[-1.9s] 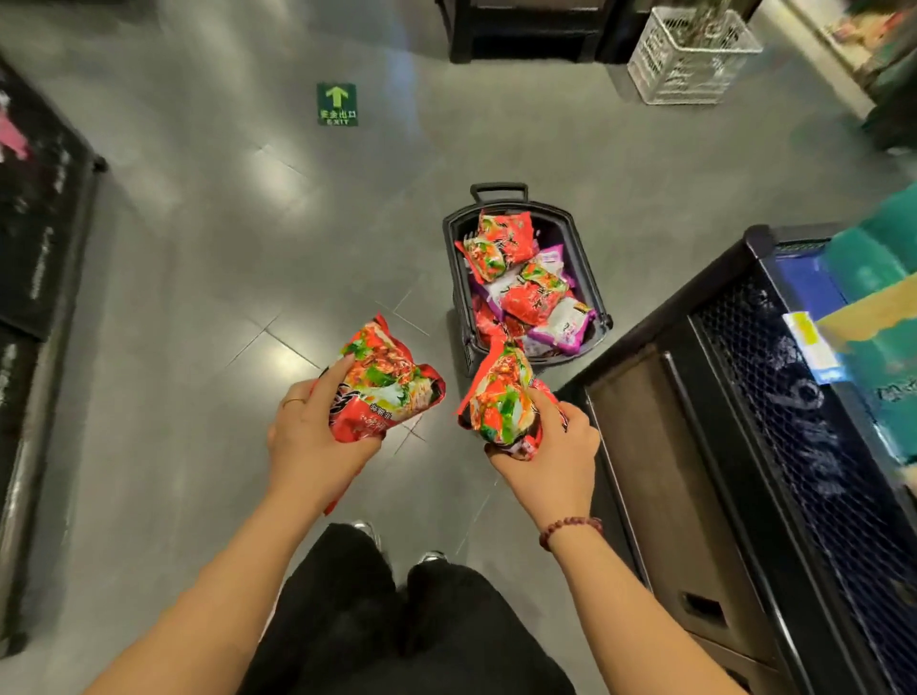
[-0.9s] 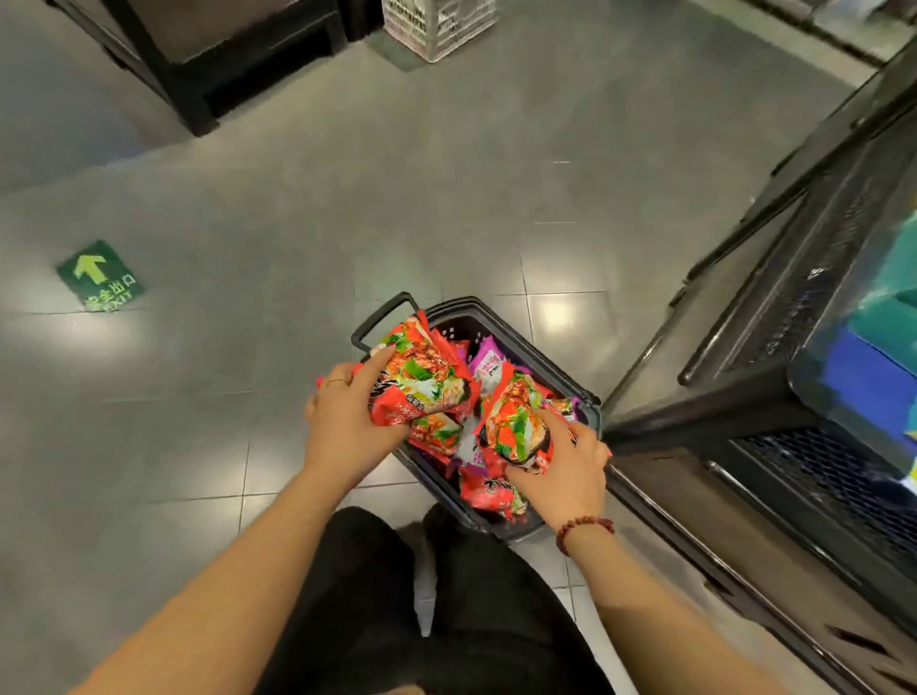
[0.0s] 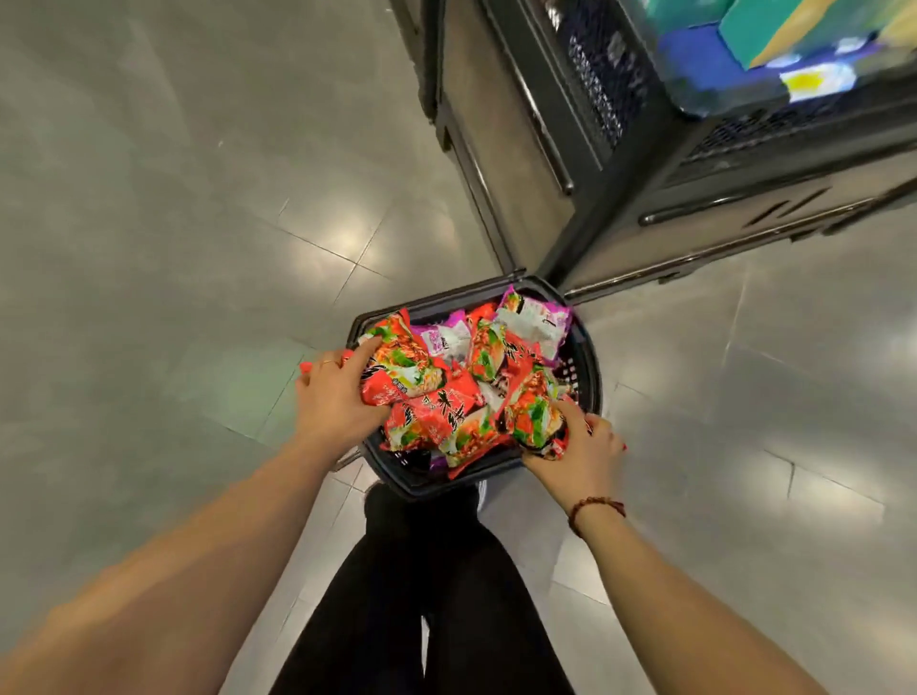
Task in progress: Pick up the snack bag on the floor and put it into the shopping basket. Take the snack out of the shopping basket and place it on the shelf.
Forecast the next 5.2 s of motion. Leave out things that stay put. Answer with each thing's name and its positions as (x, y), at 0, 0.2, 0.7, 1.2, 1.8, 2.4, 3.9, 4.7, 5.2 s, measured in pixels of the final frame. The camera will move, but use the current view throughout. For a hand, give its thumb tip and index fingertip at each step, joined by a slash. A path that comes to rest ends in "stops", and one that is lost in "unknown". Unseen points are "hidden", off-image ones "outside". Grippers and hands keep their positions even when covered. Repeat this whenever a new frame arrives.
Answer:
black shopping basket: (473, 384) (473, 384) (473, 384) (473, 384) (468, 375) (477, 386) (849, 351) outside outside
red noodle bag: (390, 365) (419, 345) (449, 335) (443, 332) (433, 345) (439, 351) (799, 311) (878, 231) (866, 237)
red noodle bag: (534, 408) (539, 394) (540, 368) (539, 371) (541, 379) (549, 388) outside outside outside
red noodle bag: (458, 418) (458, 418) (458, 418) (458, 418) (454, 414) (458, 425) (863, 390) outside outside
red noodle bag: (494, 348) (494, 348) (494, 348) (494, 348) (495, 355) (498, 358) (906, 316) outside outside
purple noodle bag: (490, 397) (490, 397) (490, 397) (490, 397) (497, 404) (497, 414) (878, 384) outside outside
purple noodle bag: (534, 318) (534, 318) (534, 318) (534, 318) (533, 313) (541, 318) outside outside outside
left hand: (393, 405)/(375, 334) (423, 379)/(407, 320) (470, 369)/(467, 330) (463, 375)/(462, 337) (431, 294)/(431, 291) (460, 300)/(434, 313) (815, 250)/(775, 262) (892, 178)/(868, 193) (873, 189)/(848, 201)
right hand: (522, 449)/(559, 399) (519, 425)/(558, 390) (499, 384)/(535, 355) (498, 384)/(532, 355) (522, 452)/(535, 471) (541, 464)/(523, 468) outside outside outside

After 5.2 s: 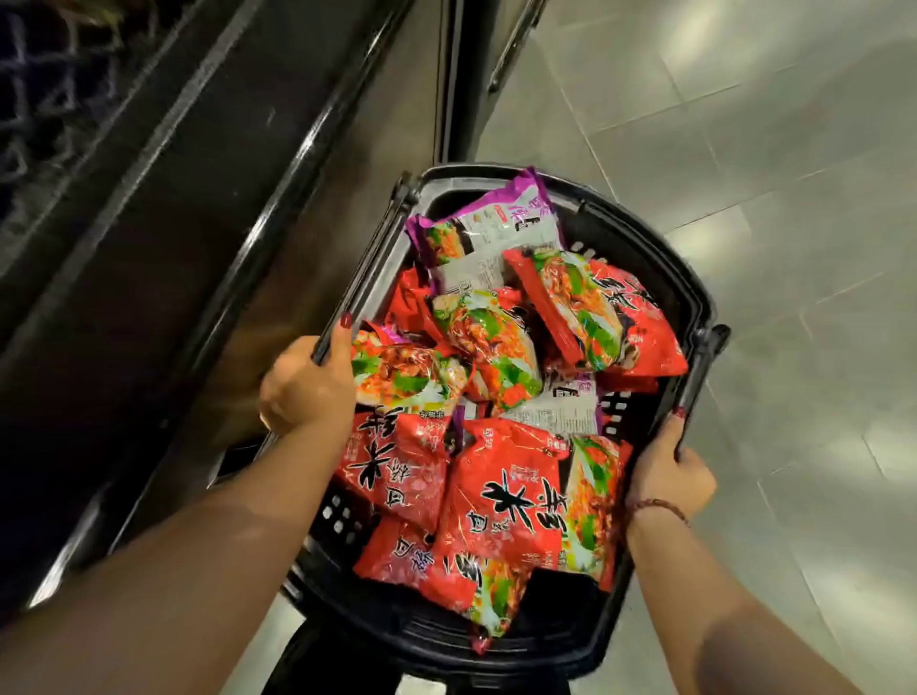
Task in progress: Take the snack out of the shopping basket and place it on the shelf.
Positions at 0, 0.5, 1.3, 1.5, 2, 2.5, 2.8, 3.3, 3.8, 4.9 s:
black shopping basket: (494, 423) (492, 393) (472, 378) stops
red noodle bag: (401, 423) (408, 404) (411, 377) (414, 374) (387, 463) hidden hidden hidden hidden hidden
red noodle bag: (595, 311) (577, 296) (565, 283) (570, 278) (621, 298) hidden hidden hidden hidden hidden
red noodle bag: (530, 499) (526, 464) (512, 446) stops
red noodle bag: (490, 341) (486, 325) (498, 311) stops
purple noodle bag: (556, 406) (549, 384) stops
left hand: (335, 320)/(332, 351) (347, 310)/(344, 336) (450, 412)/(372, 344) (438, 414)/(374, 345) (464, 547)/(327, 400) unknown
right hand: (680, 416)/(658, 465) (660, 392)/(631, 425) (523, 326)/(579, 257) (568, 315)/(579, 267) (667, 363)/(709, 253) unknown

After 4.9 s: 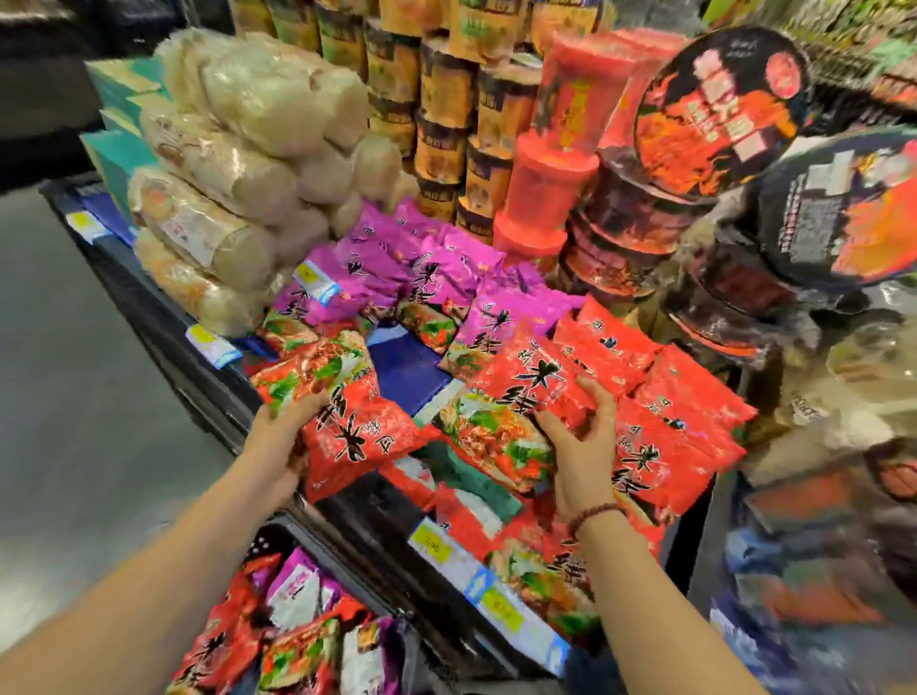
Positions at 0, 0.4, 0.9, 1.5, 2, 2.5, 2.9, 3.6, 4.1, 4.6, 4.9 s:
red noodle bag: (337, 408) (355, 415) (365, 422) (421, 411) (464, 392) (456, 345) (453, 368) (458, 378) (449, 370) (436, 330) (450, 358)
red noodle bag: (513, 408) (537, 412) (502, 433) (512, 433) (503, 459) stops
left hand: (326, 392)/(322, 381) (334, 406)/(337, 406) (344, 412)/(339, 409) (401, 410)/(389, 395) (468, 378)/(455, 348) (451, 363)/(401, 306) (455, 411)/(426, 345) (452, 429)/(438, 354) (432, 409)/(406, 405) (434, 334)/(375, 293) (442, 370)/(436, 289)
right hand: (535, 414)/(573, 380) (553, 422)/(600, 409) (536, 433)/(561, 385) (528, 413)/(537, 386) (476, 399)/(485, 386) (472, 333)/(483, 341) (482, 361)/(488, 355) (480, 388)/(483, 345) (495, 346)/(492, 345) (494, 349)/(524, 345) (476, 348)/(479, 303)

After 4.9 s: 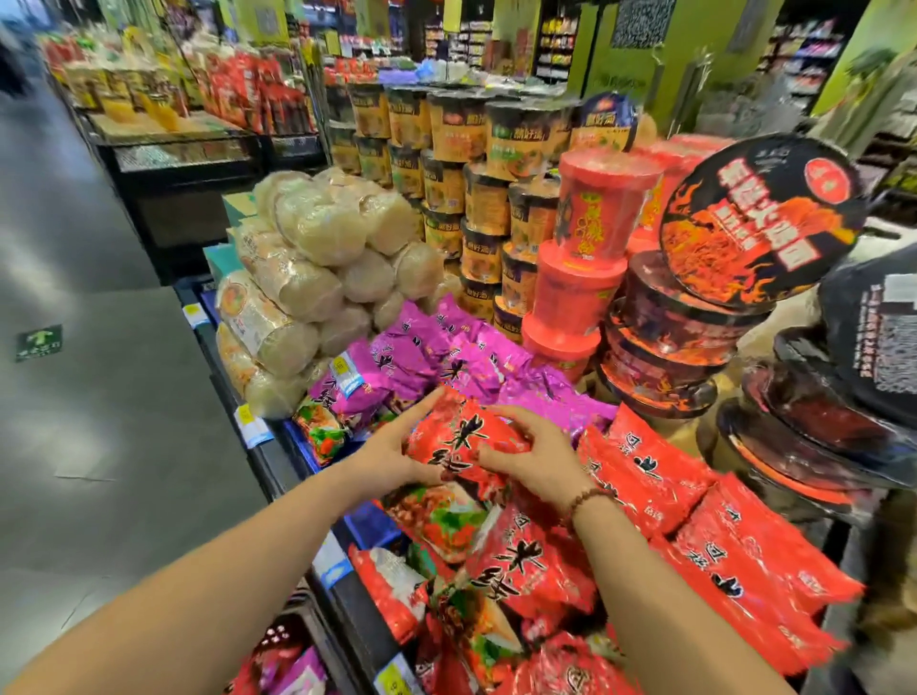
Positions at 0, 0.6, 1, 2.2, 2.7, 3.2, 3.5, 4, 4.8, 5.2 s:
red noodle bag: (451, 466) (467, 453) (462, 469) hidden hidden hidden (485, 437) stops
red noodle bag: outside outside outside outside outside outside outside (126, 667) (398, 476) (442, 496)
red noodle bag: outside outside outside outside outside outside outside (248, 657) (524, 550) (596, 514)
left hand: (439, 478)/(443, 392) (461, 510)/(467, 448) (397, 493)/(399, 449) outside outside outside outside outside (409, 550)/(379, 486) (428, 555)/(414, 469)
right hand: (475, 459)/(485, 409) (477, 459)/(473, 417) (466, 463)/(472, 417) outside outside outside outside outside/(328, 671) (511, 604)/(572, 553) (571, 557)/(629, 542)

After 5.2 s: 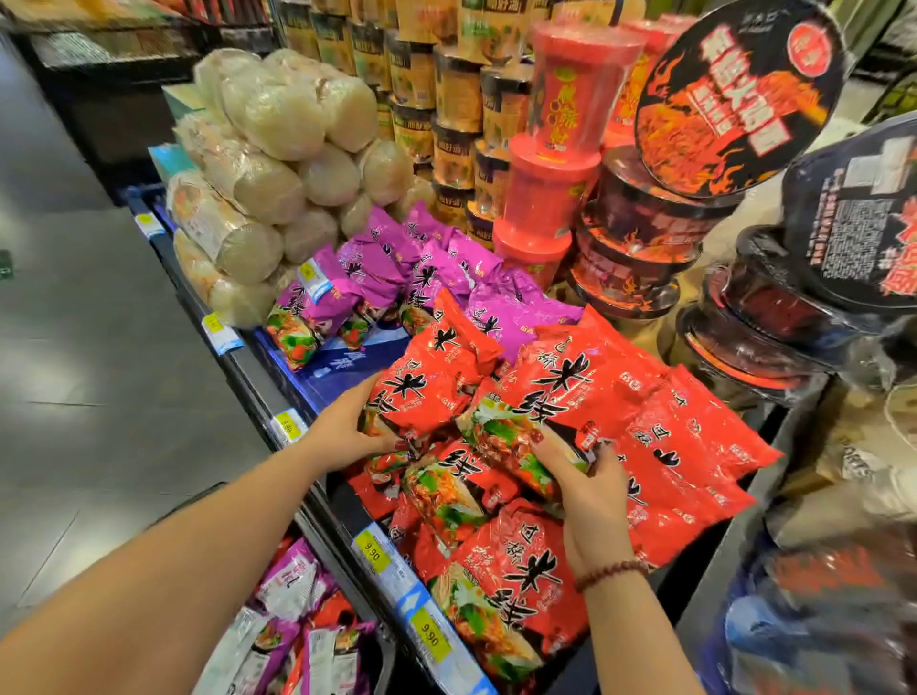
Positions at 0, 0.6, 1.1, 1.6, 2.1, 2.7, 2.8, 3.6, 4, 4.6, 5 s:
red noodle bag: (413, 394) (418, 408) (413, 402) (410, 403) (409, 407) stops
red noodle bag: (552, 394) (579, 386) (685, 308) (653, 308) (657, 314) (659, 318) (658, 318) (625, 329) stops
purple noodle bag: (332, 659) (332, 659) (332, 659) (332, 659) (332, 659) (332, 659) (332, 659) (332, 659) (332, 659) (332, 659) (311, 688)
left hand: (399, 443)/(385, 369) (440, 463)/(431, 378) (438, 421)/(436, 378) (439, 428)/(435, 380) (440, 427)/(435, 382) (437, 430)/(435, 380) (433, 429)/(433, 380) (167, 501)/(174, 472) (123, 611)/(130, 586) outside/(182, 673) (257, 692)/(218, 645)
right hand: (528, 433)/(584, 426) (569, 417)/(623, 414) (656, 336)/(700, 331) (632, 342)/(667, 337) (609, 348)/(659, 295) (585, 370)/(611, 321) (588, 367)/(613, 321) (280, 470)/(293, 417) (228, 577)/(236, 528) (302, 671)/(327, 614) outside/(333, 631)

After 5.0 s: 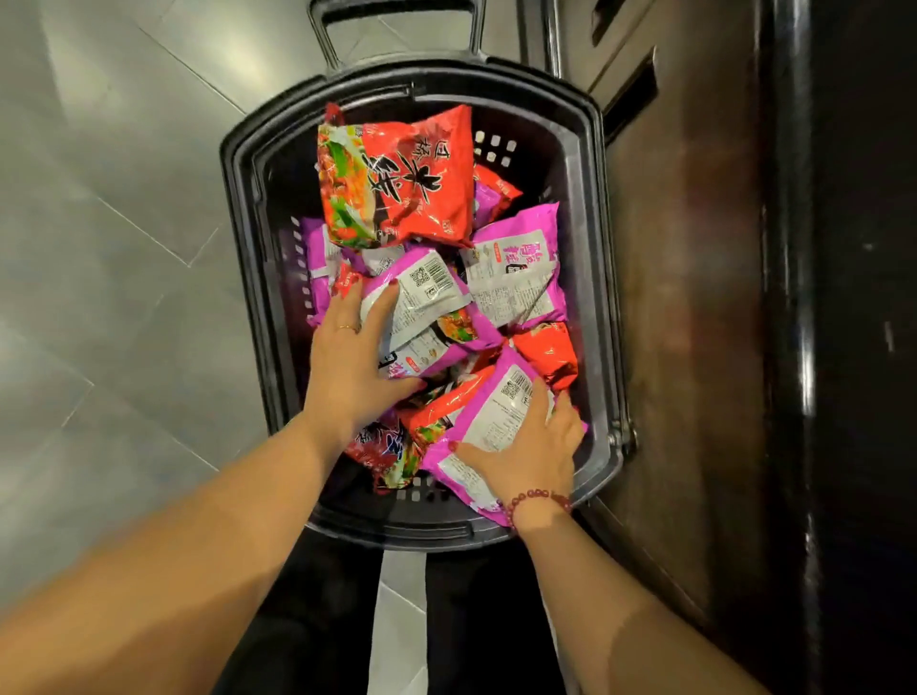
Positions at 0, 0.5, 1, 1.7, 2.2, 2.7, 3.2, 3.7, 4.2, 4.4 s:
purple noodle bag: (423, 315) (406, 330) hidden hidden hidden hidden hidden hidden hidden hidden
left hand: (422, 378)/(390, 285) (393, 407)/(359, 304) unknown

